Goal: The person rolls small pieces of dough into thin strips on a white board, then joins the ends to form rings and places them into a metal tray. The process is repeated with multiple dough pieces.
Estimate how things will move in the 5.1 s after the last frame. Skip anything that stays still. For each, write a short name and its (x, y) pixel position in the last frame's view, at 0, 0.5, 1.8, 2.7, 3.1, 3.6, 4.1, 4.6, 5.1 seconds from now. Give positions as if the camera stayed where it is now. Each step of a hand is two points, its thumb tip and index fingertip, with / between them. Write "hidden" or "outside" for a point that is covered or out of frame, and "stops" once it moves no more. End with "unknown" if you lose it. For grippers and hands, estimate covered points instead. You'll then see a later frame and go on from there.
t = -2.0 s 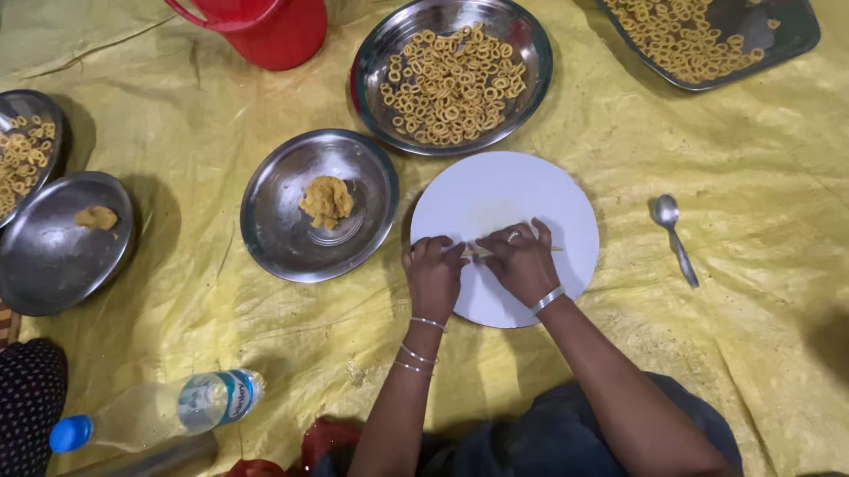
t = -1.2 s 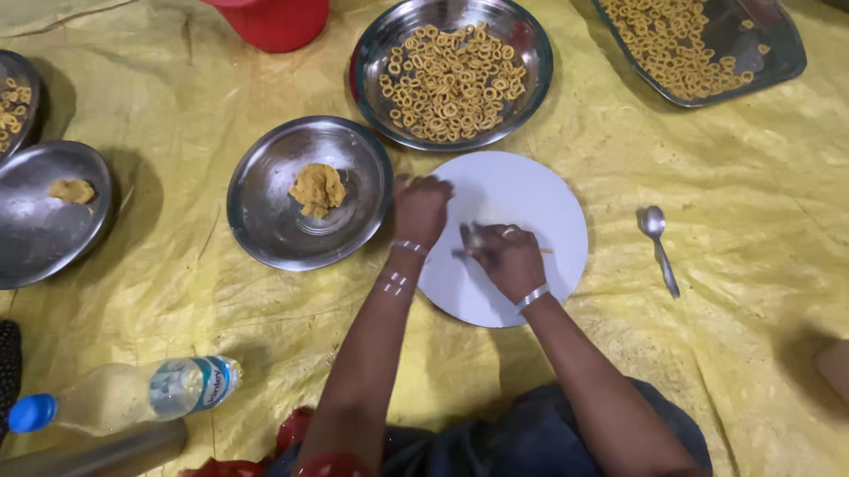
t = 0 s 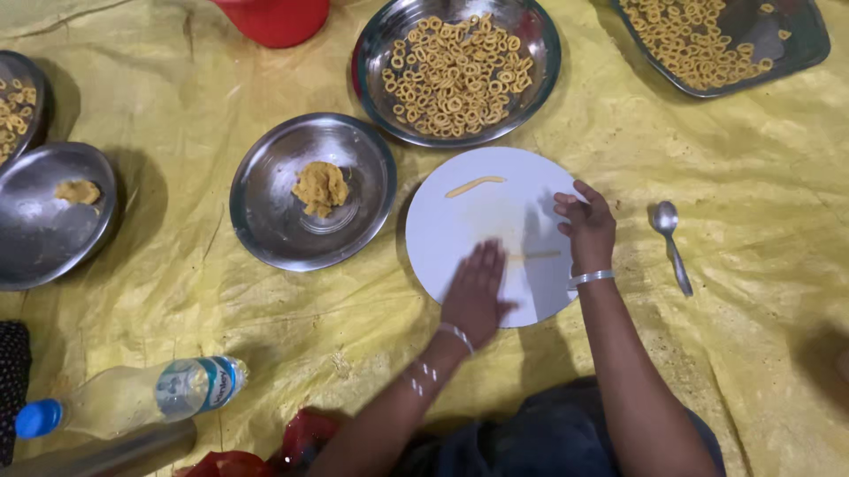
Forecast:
long thin dough strip: (516, 256) (514, 248) (513, 262) (488, 227) (496, 214) (494, 211) (494, 233) (496, 234) (496, 259)
left hand: (520, 300)/(502, 246) (514, 282)/(503, 230) (508, 295)/(493, 255) (453, 228)/(446, 219) (519, 251)/(493, 211) (515, 236)/(496, 203) (524, 255)/(508, 219) (531, 262)/(509, 223) (513, 311)/(491, 265)
right hand: (570, 197)/(577, 185) (572, 201)/(578, 186) (569, 206)/(571, 190) (527, 230)/(527, 226) (543, 218)/(545, 204) (541, 215)/(542, 203) (544, 212)/(546, 200) stops

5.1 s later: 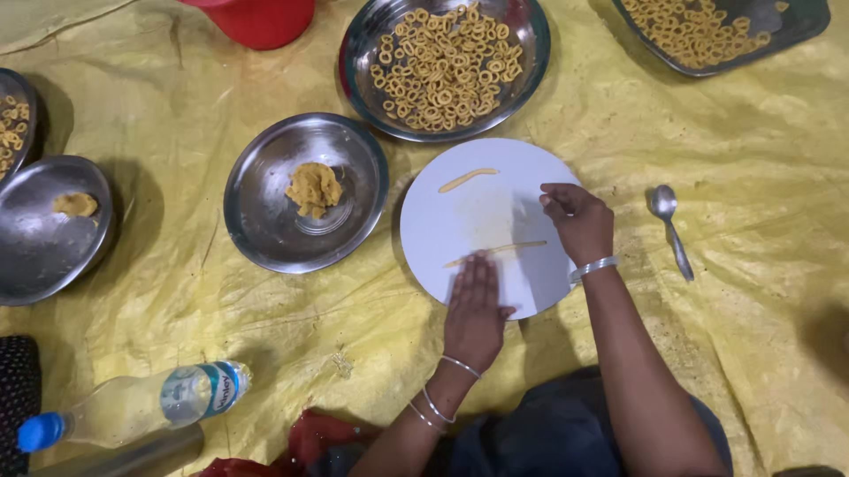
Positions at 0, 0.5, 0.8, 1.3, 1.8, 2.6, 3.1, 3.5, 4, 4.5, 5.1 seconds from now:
long thin dough strip: (495, 250) (493, 235) (492, 218) (497, 250) (492, 251) (479, 224) (478, 231) (478, 239) (480, 223) stops
left hand: (514, 302)/(490, 256) (500, 278)/(477, 228) (495, 249)/(477, 199) (504, 298)/(475, 254) (498, 298)/(463, 254) (466, 245)/(441, 206) (484, 267)/(442, 233) (483, 281)/(444, 244) (479, 266)/(448, 220) (523, 233)/(493, 192) (470, 241)/(465, 203)
right hand: (544, 198)/(546, 188) (544, 200)/(547, 189) (542, 202)/(544, 191) (542, 201)/(544, 191) (545, 204)/(547, 194) (544, 204)/(545, 195) (542, 203)/(543, 194) (540, 206)/(541, 195) (540, 205)/(542, 196) (541, 205)/(543, 196) (491, 248)/(506, 207)

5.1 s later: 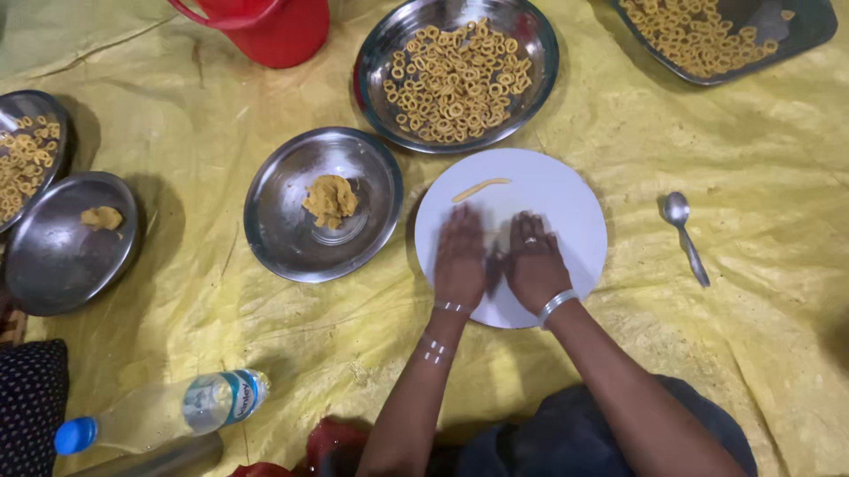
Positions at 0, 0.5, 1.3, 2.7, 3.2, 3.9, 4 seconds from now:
left hand: (481, 251)/(475, 214) (456, 266)/(430, 245) (426, 240)/(426, 252) (449, 238)/(443, 226) (438, 245)/(435, 221) (435, 267)/(439, 239) (435, 277)/(436, 247)
right hand: (502, 258)/(515, 217) (491, 258)/(523, 215) (509, 234)/(520, 213) stops

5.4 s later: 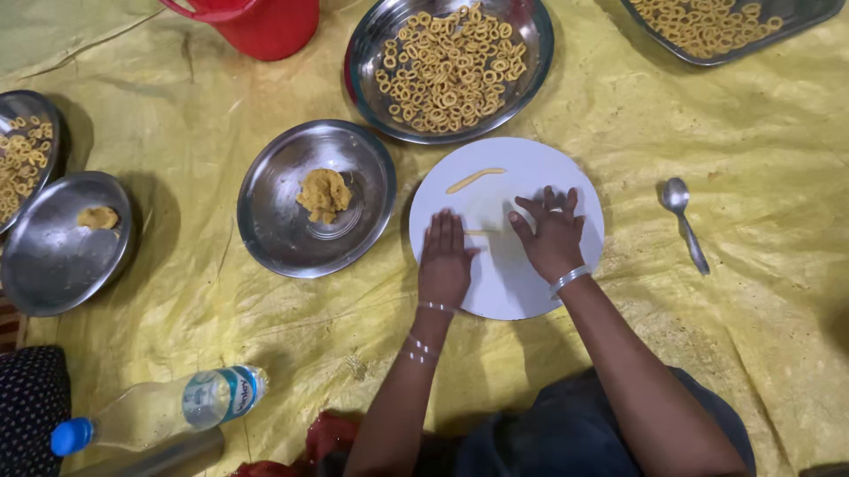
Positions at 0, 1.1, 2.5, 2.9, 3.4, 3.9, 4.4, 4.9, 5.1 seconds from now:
long thin dough strip: (484, 233) (489, 230) (484, 250) (482, 240) (481, 222) (482, 224) (485, 254) (487, 248) (480, 255)
left hand: (479, 251)/(453, 218) (479, 250)/(455, 212) (530, 283)/(498, 240) (530, 270)/(497, 226) (483, 224)/(447, 179) (489, 233)/(453, 189) (506, 286)/(464, 237) (507, 279)/(475, 228) (520, 274)/(484, 222)
right hand: (512, 220)/(518, 201) (516, 216)/(522, 200) (545, 194)/(546, 185) (552, 189)/(549, 181) (554, 188)/(549, 180) (551, 189)/(547, 182) (551, 188)/(548, 180) (554, 187)/(550, 180) (560, 184)/(557, 177)

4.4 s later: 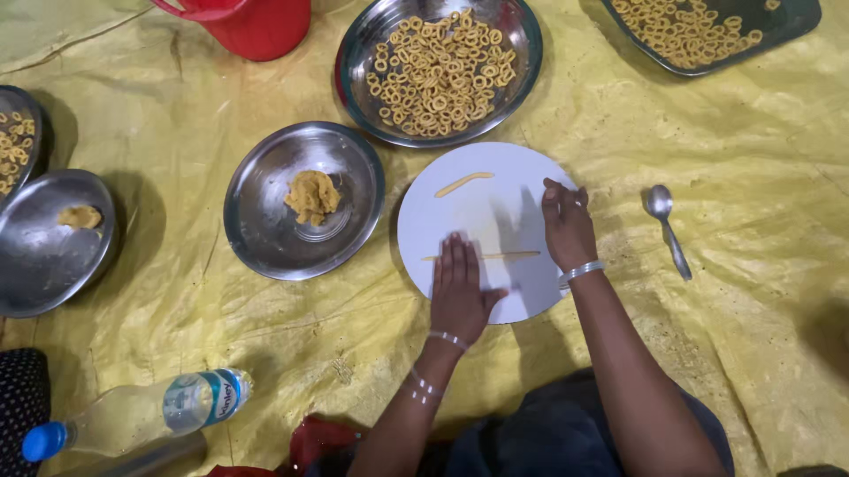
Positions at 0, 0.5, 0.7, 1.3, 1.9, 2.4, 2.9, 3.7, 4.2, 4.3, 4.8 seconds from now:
long thin dough strip: (483, 256) (485, 250) (478, 257) (476, 276) (473, 265) (472, 256) (475, 260) (475, 227) (479, 216) (476, 215) (486, 224)
left hand: (503, 288)/(462, 239) (504, 281)/(473, 230) (517, 277)/(483, 224) (538, 270)/(498, 217) (543, 257)/(502, 199) (553, 204)/(520, 155) (474, 265)/(509, 295) (478, 227)/(475, 222) (482, 218)/(480, 210) (479, 215)/(477, 207) (485, 227)/(487, 219)
right hand: (549, 191)/(546, 184) (553, 190)/(548, 183) (559, 187)/(555, 181) (556, 189)/(575, 172) (571, 185)/(593, 170) (584, 182)/(595, 171) (520, 265)/(519, 257) (516, 233)/(509, 224) (509, 228)/(514, 205) (513, 226)/(516, 214) (501, 227)/(500, 215)

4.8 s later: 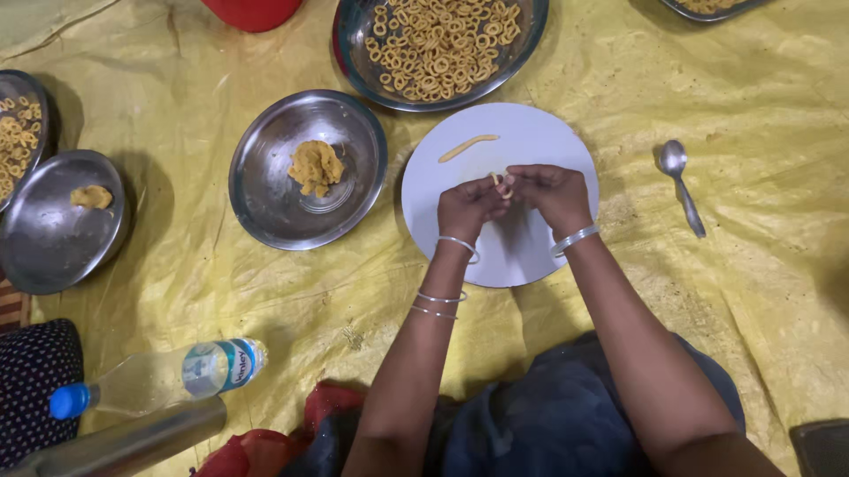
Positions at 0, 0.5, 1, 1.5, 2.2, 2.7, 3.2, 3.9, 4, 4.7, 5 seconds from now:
long thin dough strip: (499, 184) (497, 196) (494, 203) (484, 206) (493, 226) (500, 219) (503, 214) (501, 201) (499, 197) stops
small dough ring: (504, 189) (501, 196) (505, 208) (496, 218) (489, 238) (486, 242) (450, 105) hidden hidden hidden hidden
left hand: (498, 188)/(499, 180) (494, 182)/(495, 193) (497, 202)/(502, 206) (489, 211)/(496, 216) (481, 226)/(491, 232) (483, 232)/(488, 239) (449, 119)/(447, 120) (506, 217)/(510, 210) (497, 212)/(497, 202) (486, 184)/(488, 181) (491, 186)/(493, 184)
right hand: (514, 186)/(512, 174) (507, 193)/(508, 186) (510, 195)/(504, 186) (501, 205)/(491, 202) (497, 234)/(487, 224) (505, 222)/(499, 215) (502, 225)/(503, 219) (512, 187)/(507, 179) (514, 185)/(510, 178) (509, 193)/(508, 184) (509, 197)/(509, 181)

